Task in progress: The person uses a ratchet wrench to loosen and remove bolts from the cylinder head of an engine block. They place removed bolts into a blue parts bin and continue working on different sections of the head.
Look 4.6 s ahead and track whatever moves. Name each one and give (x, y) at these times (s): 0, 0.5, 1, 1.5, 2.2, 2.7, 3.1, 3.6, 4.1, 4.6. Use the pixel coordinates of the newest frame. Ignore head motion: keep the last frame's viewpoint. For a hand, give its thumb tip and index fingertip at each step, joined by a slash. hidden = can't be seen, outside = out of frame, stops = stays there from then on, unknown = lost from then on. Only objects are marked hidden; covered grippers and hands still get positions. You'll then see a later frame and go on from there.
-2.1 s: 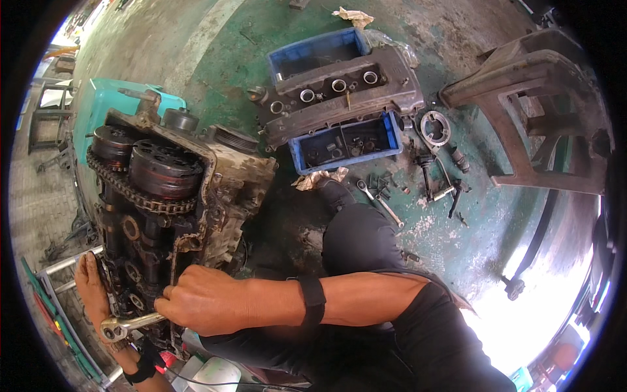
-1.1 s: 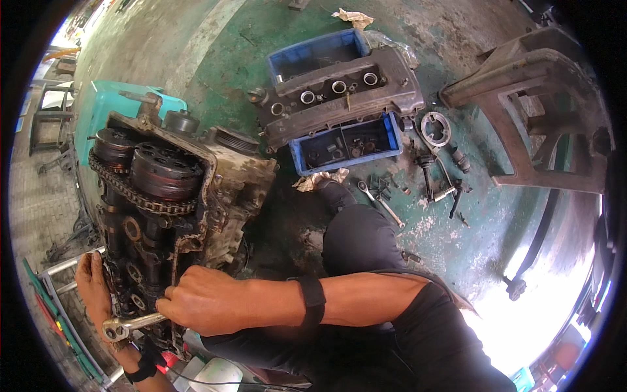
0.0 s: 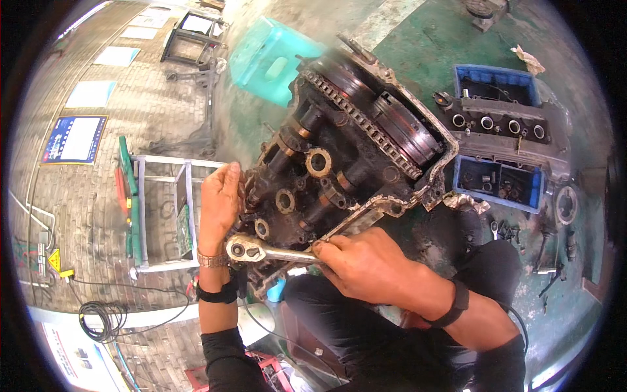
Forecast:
ratchet wrench with black grip: (302, 258) (303, 257) (303, 258) (303, 257) (304, 257) (301, 250) (332, 190) (334, 196) (341, 191) (501, 169)
long metal bolt: hidden hidden hidden hidden hidden (217, 178) (279, 242) (305, 254) (314, 252) (425, 223)
left hand: (242, 167)/(244, 178) (251, 169)/(248, 167) (254, 176)/(252, 172) (255, 173)/(256, 168) (252, 174)/(251, 171) (210, 179)/(215, 183) (272, 255)/(266, 237) (303, 264)/(300, 246) (307, 269)/(300, 243) (245, 247)/(240, 238)
right hand: (327, 266)/(323, 252) (328, 265)/(323, 251) (330, 266)/(329, 256) (329, 265)/(326, 252) (328, 266)/(324, 250) (327, 263)/(325, 248) (327, 245)/(333, 227) (326, 247)/(328, 228) (333, 249)/(331, 226) (455, 230)/(470, 206)

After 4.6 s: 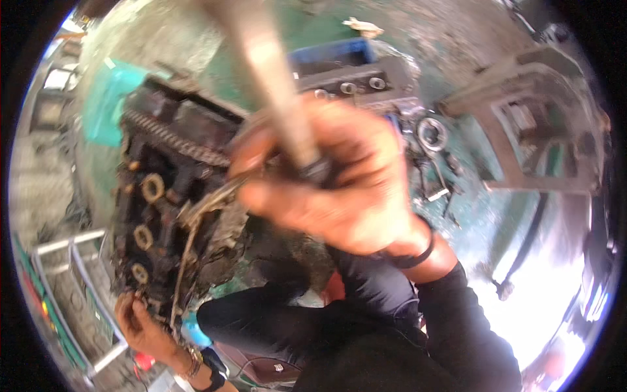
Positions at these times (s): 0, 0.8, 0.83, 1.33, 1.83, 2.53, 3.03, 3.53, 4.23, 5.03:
ratchet wrench with black grip: (289, 118) (415, 186) (413, 186) (407, 187) (421, 192) (439, 111) (331, 172) (173, 255) (150, 257) (140, 255)
long metal bolt: (216, 198) (395, 188) (394, 187) (392, 183) (392, 183) hidden hidden hidden hidden hidden
left hand: (138, 301)/(130, 293) (127, 298)/(123, 296) (128, 299)/(123, 297) (126, 298)/(123, 296) (124, 301)/(121, 298) (123, 311)/(121, 306) (130, 313)/(127, 307) (126, 287)/(121, 279) (142, 266)/(124, 252) (128, 267)/(110, 253)
right hand: (268, 194)/(265, 165) (403, 199)/(406, 198) (402, 198)/(405, 197) (398, 198)/(403, 196) (412, 203)/(416, 201) (423, 132)/(421, 127) (340, 235)/(333, 181) (211, 300)/(192, 252) (174, 282)/(159, 250) (161, 270)/(145, 243)

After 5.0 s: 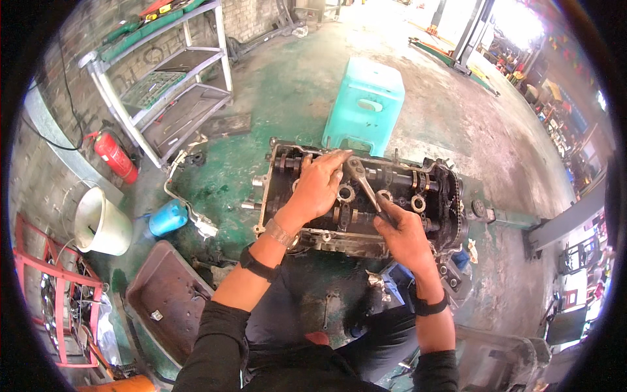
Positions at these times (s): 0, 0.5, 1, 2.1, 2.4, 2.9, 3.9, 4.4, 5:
ratchet wrench with black grip: (372, 195) (375, 194) (375, 192) (390, 193) (392, 193) (388, 188) (394, 193) (396, 192) (398, 186)
left hand: (340, 174)/(346, 154) (355, 169)/(354, 157) (356, 168)/(354, 158) (378, 187)/(364, 162) (383, 188)/(363, 162) (385, 190)/(369, 170) (388, 197)/(373, 179) (390, 196)/(376, 180) (393, 191)/(377, 178)
right hand: (377, 219)/(381, 199) (387, 221)/(389, 198) (390, 213)/(391, 202) (410, 191)/(412, 190) (412, 191)/(414, 186) (410, 190)/(413, 185) (408, 186)/(413, 193) (409, 185)/(414, 192) (410, 177)/(415, 181)

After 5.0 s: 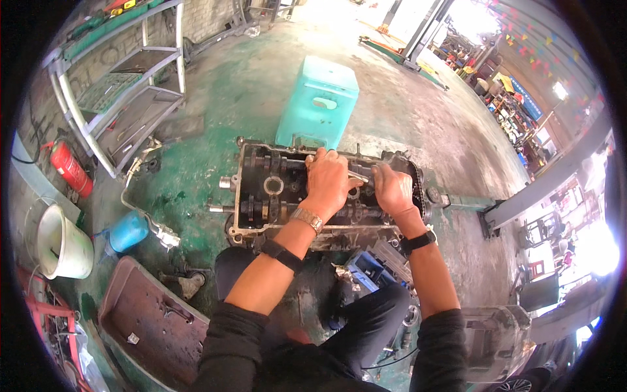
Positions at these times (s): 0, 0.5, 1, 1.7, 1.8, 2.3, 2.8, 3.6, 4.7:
ratchet wrench with black grip: (362, 178) (359, 163) (359, 162) (364, 165) (364, 164) (324, 139) (268, 168) (335, 194) (353, 163)
left hand: (359, 183)/(342, 172) (350, 168)/(338, 165) (346, 168)/(334, 162) (348, 170)/(341, 165) (348, 170)/(342, 163) (339, 174)/(319, 145) (263, 214)/(267, 202) (227, 162)/(231, 157) (311, 160)/(314, 156)
right hand: (374, 169)/(378, 172) (369, 149)/(374, 152) (372, 148)/(398, 143) (365, 150)/(391, 145) (366, 148)/(389, 141) (303, 116)/(308, 87) (263, 167)/(239, 145) (345, 243)/(339, 236) (376, 161)/(375, 159)

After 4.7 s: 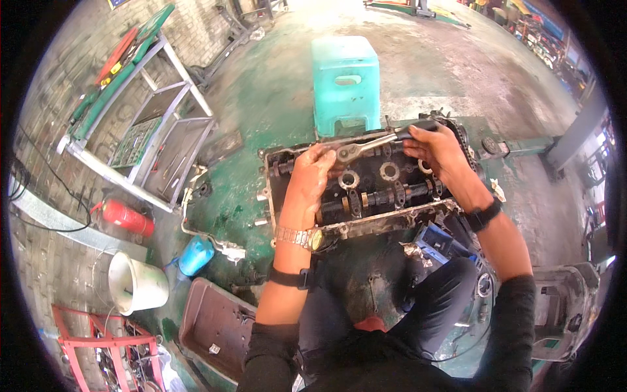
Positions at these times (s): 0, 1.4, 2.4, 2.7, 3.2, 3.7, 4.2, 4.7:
ratchet wrench with black grip: (385, 140) (360, 180) (358, 119) (302, 148) (368, 188) (395, 151) (335, 126) (354, 196)
left hand: (334, 152)/(340, 146) (285, 180)/(291, 175) (345, 167)/(343, 154) (295, 199)/(303, 191) (278, 190)/(284, 183) (350, 146)/(347, 144) (373, 181)/(354, 162) (353, 266)/(356, 258)
right hand: (408, 131)/(407, 129) (378, 228)/(369, 222) (347, 100)/(356, 94) (288, 159)/(280, 149) (383, 234)/(373, 225) (428, 150)/(425, 142) (312, 125)/(314, 105) (364, 227)/(348, 217)

